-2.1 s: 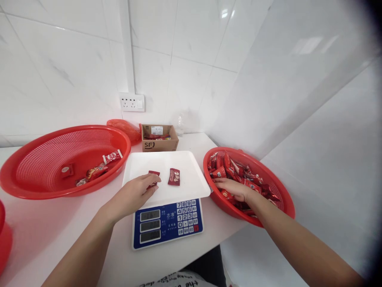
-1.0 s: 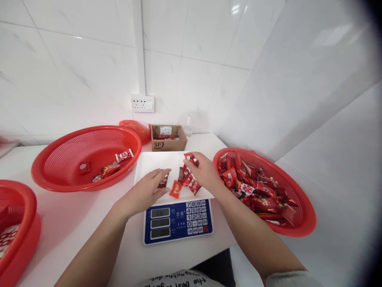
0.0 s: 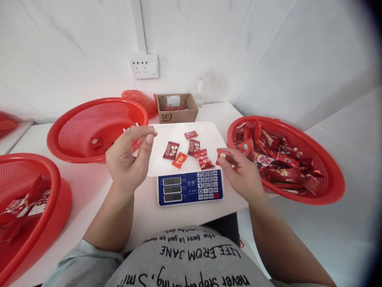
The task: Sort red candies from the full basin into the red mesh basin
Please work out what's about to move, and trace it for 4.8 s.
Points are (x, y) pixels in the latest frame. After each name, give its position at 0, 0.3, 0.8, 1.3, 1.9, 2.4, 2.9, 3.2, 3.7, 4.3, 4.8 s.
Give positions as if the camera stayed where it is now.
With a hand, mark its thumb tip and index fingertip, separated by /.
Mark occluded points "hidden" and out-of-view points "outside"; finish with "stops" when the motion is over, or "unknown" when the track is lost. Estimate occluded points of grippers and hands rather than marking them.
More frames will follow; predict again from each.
small orange candy: (180, 160) (180, 160) (180, 160) (179, 158) (180, 162) (181, 165) (178, 159) (176, 154) (193, 177) (210, 172) (217, 161)
small red cartoon candy: (191, 135) (191, 135) (191, 135) (185, 142) stops
red candy packet with white lettering: (204, 159) (204, 159) (204, 159) (203, 159) (195, 159) stops
small red candy: (224, 155) (207, 152) (186, 154) (186, 154) (183, 152) (185, 151) (185, 151) (185, 151) (185, 151) hidden hidden
left hand: (150, 137)/(155, 132) (149, 135)/(153, 132) (176, 164)/(179, 147) (180, 167)/(180, 149) (177, 165)/(179, 148) (180, 169)/(186, 162) unknown
right hand: (219, 158)/(216, 151) (203, 156)/(201, 146) (202, 135)/(195, 128) (191, 143)/(186, 134) (200, 168)/(194, 154) (207, 172)/(200, 160) (209, 172)/(203, 161) (212, 170)/(204, 159) (204, 184)/(196, 167) (204, 167)/(208, 184) (218, 154)/(203, 166)

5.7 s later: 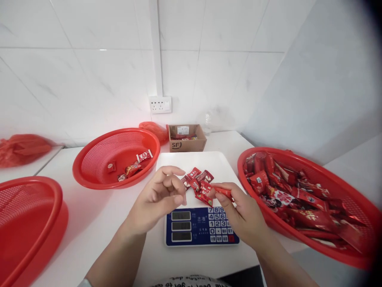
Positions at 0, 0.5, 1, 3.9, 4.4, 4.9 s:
red mesh basin with a few snacks: (116, 158) (116, 158) (116, 158) hidden (47, 159) (47, 159)
red mesh basin: (27, 230) (27, 230) (27, 230) (27, 230) (59, 221) (85, 213)
red candy packet with white lettering: (205, 194) (205, 193) (205, 193) (214, 189) stops
left hand: (184, 196)/(183, 175) (203, 210)/(206, 185) (198, 206)/(197, 185) unknown
right hand: (216, 191)/(209, 187) (208, 202)/(202, 185) (210, 205)/(204, 188) (230, 198)/(223, 192) (232, 198)/(225, 192) (217, 194)/(213, 182)

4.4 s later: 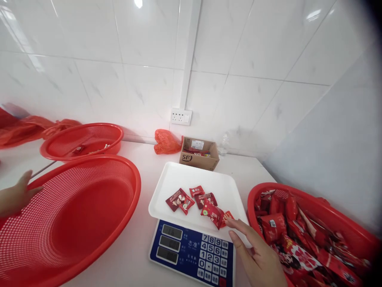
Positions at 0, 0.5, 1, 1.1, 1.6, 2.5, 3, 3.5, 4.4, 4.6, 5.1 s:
red mesh basin: (78, 195) (90, 195) stops
small orange candy: (228, 217) (228, 217) (228, 217) (228, 217) (222, 219) (208, 223) (205, 225) (192, 237) (156, 205) (170, 215) (165, 218)
red candy packet with white lettering: (213, 214) (213, 213) (214, 218) (208, 224) (130, 190) (135, 198) stops
small red candy: (187, 205) (187, 205) (187, 205) (187, 205) (187, 205) hidden hidden hidden (188, 206) (189, 211) (175, 211)
right hand: (231, 231)/(225, 222) (215, 221)/(215, 207) (214, 223)/(212, 213) (210, 232)/(208, 219) (222, 226)/(218, 209) (213, 213)/(211, 199) (210, 226)/(209, 212) (199, 231)/(199, 227) (192, 210)/(182, 200) (190, 216)/(186, 200) (200, 216)/(194, 206)

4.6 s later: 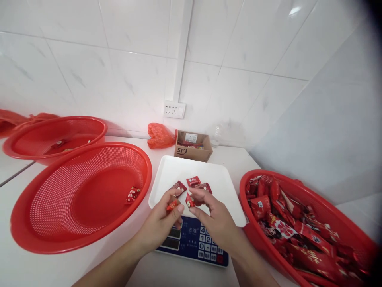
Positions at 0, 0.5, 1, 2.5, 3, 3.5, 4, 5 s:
dark red candy packet: (178, 189) (178, 189) (178, 189) (178, 189) (178, 189) (178, 189) (175, 192) (202, 223)
dark red candy packet: (204, 189) (204, 189) (202, 194) (124, 192) (112, 201) (101, 210) stops
small orange candy: (173, 206) (167, 210) (131, 205) (79, 224) stops
small red cartoon candy: (193, 182) (193, 182) (193, 182) (191, 181) (201, 186) (201, 210) (135, 196) (108, 194)
small red candy: (190, 201) (176, 202) (142, 197) hidden hidden (91, 222) stops
left hand: (185, 204)/(184, 194) (187, 202)/(189, 211) (154, 198)/(150, 200) (138, 192)/(134, 189) (138, 189)/(145, 172) (212, 214)/(215, 219) (144, 198)/(138, 195) (217, 242)/(221, 225)
right hand: (190, 206)/(185, 191) (200, 205)/(194, 196) (203, 200)/(199, 188) (196, 186)/(187, 178) (204, 187)/(195, 179) (205, 208)/(193, 195) (183, 200)/(172, 189) (212, 236)/(190, 243)

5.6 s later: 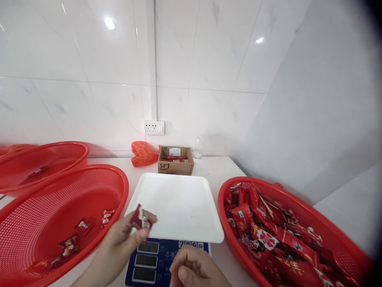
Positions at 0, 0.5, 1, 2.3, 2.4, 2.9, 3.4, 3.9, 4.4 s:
dark red candy packet: (141, 218) (119, 219) (97, 220) stops
dark red candy packet: hidden hidden hidden hidden hidden (249, 225) (155, 199) (165, 194) (161, 193)
crimson candy packet: hidden hidden hidden hidden hidden (256, 233) (160, 210) (164, 207) (172, 187)

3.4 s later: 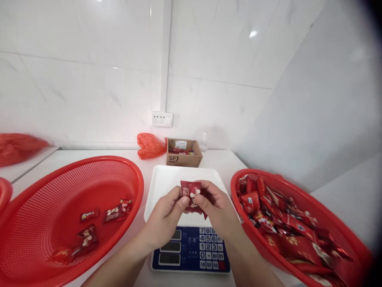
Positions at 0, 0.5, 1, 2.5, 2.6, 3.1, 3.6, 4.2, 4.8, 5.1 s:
dark red candy packet: (187, 190) (199, 184) (193, 182) (194, 184) (193, 182) (193, 185) (193, 183) (191, 182) (196, 187) (187, 180)
crimson candy packet: (196, 201) (202, 197) (204, 178) (208, 183) (207, 181) (208, 185) (206, 187) (206, 184) (206, 184) (221, 184)
left hand: (191, 195)/(195, 202) (198, 184)/(199, 203) (198, 185)/(193, 193) (199, 191)/(195, 178) (197, 187)/(194, 178) (196, 188)/(195, 177) (193, 183)/(194, 177) (193, 182)/(194, 179) (190, 181)/(196, 183) (187, 178)/(185, 174)
right hand: (195, 195)/(188, 189) (206, 187)/(193, 190) (203, 181)/(194, 184) (202, 187)/(197, 185) (201, 186)/(194, 183) (197, 196)/(193, 188) (192, 194)/(194, 191) (201, 180)/(197, 185) (206, 179)/(203, 188) (221, 167)/(213, 164)

